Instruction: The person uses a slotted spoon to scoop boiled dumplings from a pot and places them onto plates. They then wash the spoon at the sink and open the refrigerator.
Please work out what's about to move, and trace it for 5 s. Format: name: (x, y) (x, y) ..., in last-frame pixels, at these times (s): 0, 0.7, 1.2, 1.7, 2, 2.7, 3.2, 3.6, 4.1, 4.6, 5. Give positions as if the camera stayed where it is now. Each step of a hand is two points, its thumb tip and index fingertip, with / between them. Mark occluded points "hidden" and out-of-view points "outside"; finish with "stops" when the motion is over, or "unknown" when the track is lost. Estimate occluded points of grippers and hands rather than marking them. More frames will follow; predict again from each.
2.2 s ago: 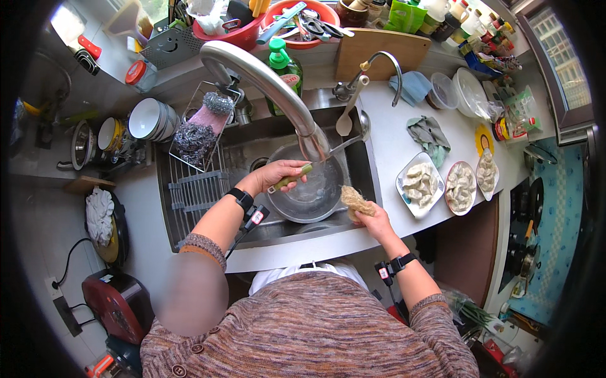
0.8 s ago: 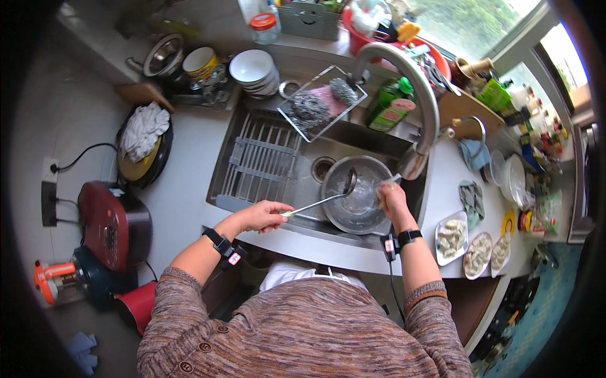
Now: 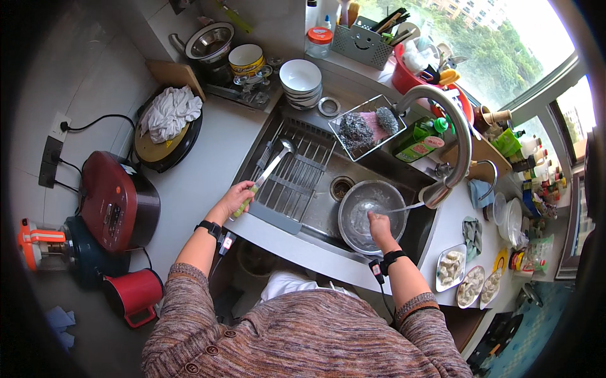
tan loofah scrubber: (372, 216) (295, 166) (295, 166) (293, 166) (303, 183) (379, 121) stops
grey-green dishcloth: (472, 237) (472, 237) (472, 237) (472, 237) (472, 237) (472, 237) (472, 237) (472, 237) (461, 215) (464, 195) (466, 200)
left hand: (253, 193)/(255, 186) (244, 189)/(239, 188) (243, 189)/(237, 190) (243, 190)/(238, 191) (244, 190)/(238, 190) (237, 185)/(232, 183) (239, 185)/(234, 174) (269, 194)/(268, 176) (296, 234)/(296, 218) (372, 243)/(371, 234) (430, 254)/(424, 259)
right hand: (368, 211)/(369, 224) (362, 159)/(361, 159) (342, 154)/(342, 149) (297, 174)/(301, 168) (303, 191)/(308, 188) (369, 147)/(395, 129) (365, 218)/(371, 214) (404, 226)/(417, 213) (453, 222)/(460, 218) (462, 206)/(475, 197) (455, 245)/(447, 248)

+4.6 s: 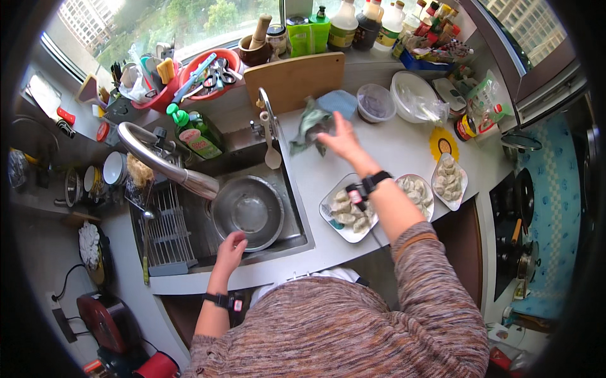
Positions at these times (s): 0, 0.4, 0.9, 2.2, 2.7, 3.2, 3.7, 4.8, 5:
square white and teal plate of dumplings: (348, 210) (347, 209) (335, 192) (335, 192) (335, 192) (335, 192) (335, 192) (331, 187) (340, 177)
round pink-rimmed plate of dumplings: (416, 196) (416, 196) (416, 196) (396, 184) stops
left hand: (246, 242)/(244, 234) (317, 212)/(321, 218) (294, 191)/(293, 185) (307, 242)/(308, 236) (312, 246)/(313, 240) (317, 241)/(318, 236) (327, 236)/(328, 231) (314, 215)/(312, 212) (323, 204)/(321, 201)
right hand: (320, 139)/(334, 116) (355, 176)/(354, 183) (369, 185)/(372, 178) (400, 209)/(403, 196) (403, 203)/(403, 189) (435, 206)/(434, 201) (437, 212)/(437, 205) (452, 203)/(452, 198) (455, 197)/(453, 193)

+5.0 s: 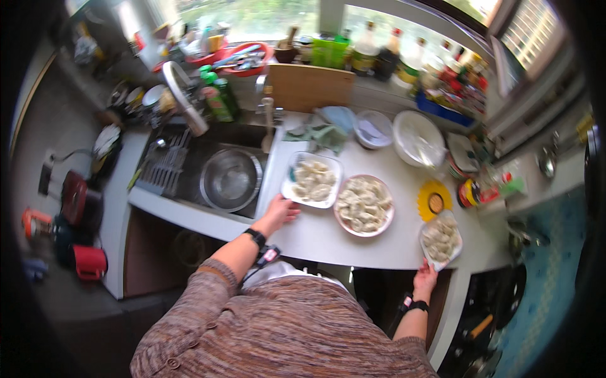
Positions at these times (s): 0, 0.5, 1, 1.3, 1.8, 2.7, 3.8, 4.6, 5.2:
grey-green dishcloth: (317, 135) (317, 135) (317, 135) (317, 135) (282, 135) (176, 208) (181, 199) (294, 125) (313, 129)
white dish of dumplings with handle tabs: (441, 240) (444, 239) (428, 237) (428, 237) (428, 237) (428, 237) (428, 237) hidden hidden
left hand: (291, 199)/(292, 198) (282, 205)/(286, 206) (228, 203)/(229, 210) (203, 214)/(204, 217) (195, 226)/(198, 227) (174, 220)/(177, 220) (191, 185)/(201, 185) (203, 215)/(209, 212) (185, 268)/(188, 265)
right hand: (433, 263)/(433, 260) (441, 263)/(430, 262) (401, 244)/(401, 244) (334, 160)/(344, 147) (291, 145)/(293, 140) (198, 232)/(191, 228) (190, 200)/(175, 181) (311, 145)/(302, 130) (320, 125)/(317, 126)

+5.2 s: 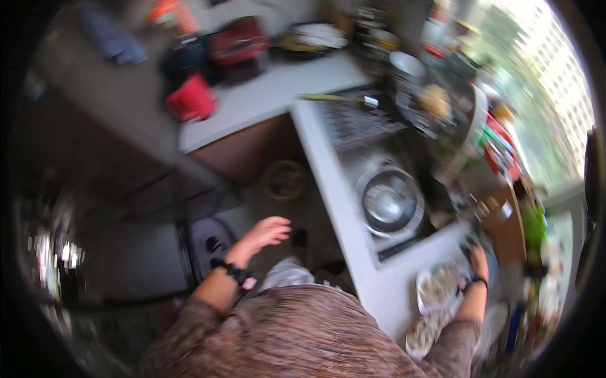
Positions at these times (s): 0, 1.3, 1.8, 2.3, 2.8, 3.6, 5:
steel refrigerator door with control panel: (99, 104) (99, 104) (99, 104) (132, 68) (123, 64) (206, 37) (175, 47)
plain steel refrigerator door with egg rack: (66, 170) (66, 170) (66, 170) (66, 170) (69, 149) (67, 176) (57, 180)
left hand: (285, 227)/(288, 223) (165, 270)/(168, 269) (139, 240)/(144, 238) (132, 200)/(146, 200) (136, 195)/(152, 190) (131, 229)/(136, 226) (126, 103)/(123, 95)
right hand: (471, 246)/(469, 242) (230, 195)/(234, 197) (160, 185)/(163, 187) (175, 184)/(176, 182) (178, 197)/(174, 198) (226, 204)/(235, 203) (175, 243)/(184, 237)

